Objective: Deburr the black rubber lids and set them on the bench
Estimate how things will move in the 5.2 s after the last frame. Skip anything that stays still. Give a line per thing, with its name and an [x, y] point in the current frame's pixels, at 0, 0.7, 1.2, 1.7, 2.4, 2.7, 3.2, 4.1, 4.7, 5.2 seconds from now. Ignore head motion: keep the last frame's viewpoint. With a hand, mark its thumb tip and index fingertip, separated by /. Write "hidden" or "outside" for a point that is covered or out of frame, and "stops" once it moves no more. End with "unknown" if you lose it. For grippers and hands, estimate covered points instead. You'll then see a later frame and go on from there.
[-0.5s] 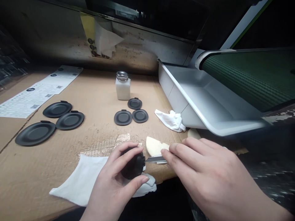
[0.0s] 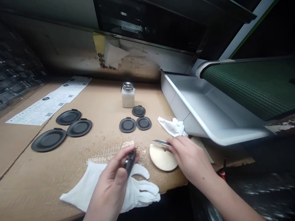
black rubber lid: [130, 163] [122, 160] [121, 161] [120, 162] [127, 164] [124, 162] [103, 160] [67, 156] [62, 146] [62, 146]
black rubber lid: hidden hidden hidden hidden hidden hidden outside hidden hidden [151, 166]
black rubber lid: [49, 140] [49, 140] [49, 140] [49, 140] [49, 140] [49, 140] hidden hidden [39, 141] [42, 138]
crumpled white cloth: [173, 126] [165, 119] [135, 91] [135, 95] [129, 147] [163, 131] outside hidden hidden [155, 147]
left hand: [125, 162]/[130, 149] [111, 152]/[121, 142] unknown
right hand: [171, 147]/[169, 146] [162, 102]/[160, 104] [124, 83]/[129, 83] [125, 87]/[126, 90] [136, 144]/[138, 147] [166, 133]/[168, 139] outside unknown

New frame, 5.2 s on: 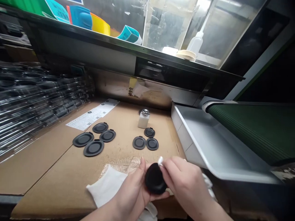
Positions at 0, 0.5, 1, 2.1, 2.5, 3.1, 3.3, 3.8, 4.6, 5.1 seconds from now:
black rubber lid: [156, 179] [141, 176] [139, 174] [136, 169] [134, 168] [133, 168] [133, 168] [134, 168] [134, 171] [136, 173]
silver and black utility knife: [176, 172] [176, 172] [176, 172] [172, 162] [139, 168] [138, 168] [138, 168] [137, 169] [169, 163] [176, 169]
crumpled white cloth: [161, 162] [145, 159] [169, 140] [178, 154] stops
left hand: [149, 159]/[164, 167] [139, 161]/[146, 166] [136, 161]/[142, 158] [130, 159]/[138, 154] [127, 158]/[133, 153] [127, 158]/[133, 153] [127, 157]/[133, 153] [127, 158]/[133, 154] [128, 158]/[137, 155] [128, 159]/[139, 155]
right hand: [171, 165]/[171, 172] [147, 162]/[149, 169] [170, 141]/[175, 147] [172, 166]/[170, 160] [144, 176]/[140, 163] [143, 177]/[139, 165] [143, 177]/[139, 164] [143, 179]/[138, 166] [173, 168]/[170, 160] [167, 178]/[162, 165]

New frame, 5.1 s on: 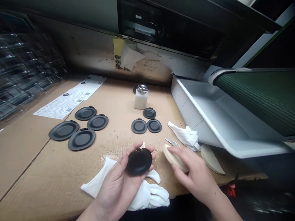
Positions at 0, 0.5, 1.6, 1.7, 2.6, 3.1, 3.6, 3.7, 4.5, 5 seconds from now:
beige notched polishing pad: [175, 158] [149, 168] [156, 164] [153, 170] [135, 157] [146, 156] [150, 154] [148, 153] [180, 147] [180, 157]
left hand: [127, 150]/[140, 143] [129, 148]/[142, 145] [132, 148]/[142, 144] [132, 148]/[142, 144] [126, 147]/[142, 145] [127, 146]/[143, 143] [130, 146]/[146, 145] [130, 146]/[145, 145] [127, 146]/[144, 143] [124, 148]/[146, 145]
right hand: [175, 162]/[168, 149] [149, 171]/[141, 164] [159, 168]/[151, 163] [155, 169]/[147, 166] [139, 163]/[132, 155] [150, 160]/[145, 150] [155, 160]/[149, 153] [152, 157]/[147, 150] [177, 148]/[178, 140] [180, 159]/[177, 151]

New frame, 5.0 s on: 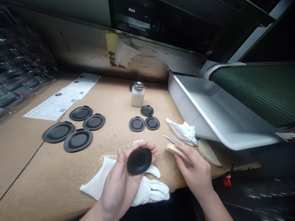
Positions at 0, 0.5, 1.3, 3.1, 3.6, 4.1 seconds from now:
black rubber lid: [139, 161] [141, 160] [143, 162] [158, 114] stops
beige notched polishing pad: [178, 153] [155, 145] [180, 155] stops
left hand: [122, 147]/[145, 143] [131, 146]/[144, 142] [131, 146]/[144, 138] unknown
right hand: [178, 154]/[175, 147] [159, 158]/[154, 148] [146, 146]/[144, 146] unknown

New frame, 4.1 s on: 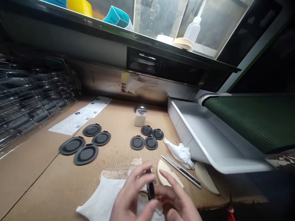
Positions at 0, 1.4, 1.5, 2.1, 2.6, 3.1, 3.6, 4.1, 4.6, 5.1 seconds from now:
black rubber lid: [150, 185] [136, 174] stops
beige notched polishing pad: [168, 174] [145, 167] [146, 167] [152, 182] [140, 168] [150, 185] [134, 189] [137, 189] [138, 183] [137, 169]
left hand: [148, 186]/[148, 169] [129, 161]/[138, 158] [129, 162]/[138, 159] [129, 162]/[139, 160] [130, 162]/[140, 159] [130, 163]/[139, 160] [129, 163]/[139, 159] [129, 163]/[139, 160] [132, 164]/[143, 160] [126, 161]/[141, 159]
right hand: [164, 206]/[163, 171] [149, 168]/[142, 165] [150, 169]/[143, 164] [154, 183]/[146, 174] [146, 172]/[139, 168] [155, 189]/[147, 185] [139, 193]/[133, 187] [145, 188]/[139, 184] [143, 181]/[136, 181] [145, 175]/[140, 166]

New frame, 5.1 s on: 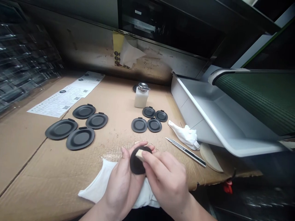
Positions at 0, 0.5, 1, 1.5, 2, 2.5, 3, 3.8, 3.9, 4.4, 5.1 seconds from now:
crumpled white cloth: [185, 134] [185, 134] [185, 134] [185, 134] [185, 134] [185, 134] [185, 134] [185, 134] [185, 134] [185, 134] [172, 123]
beige notched polishing pad: [142, 155] [165, 146] [130, 166] [141, 178] [139, 170] [136, 145] [169, 162] [146, 168] [142, 170] [163, 140] [172, 160]
right hand: [152, 161]/[145, 151] [160, 149]/[158, 139] [136, 170]/[131, 158] [151, 180]/[143, 172] [144, 173]/[140, 164] [137, 159]/[133, 150] [170, 169]/[166, 162] [150, 177]/[144, 167] [149, 179]/[144, 169] [167, 152]/[162, 143] [175, 123]/[174, 127]

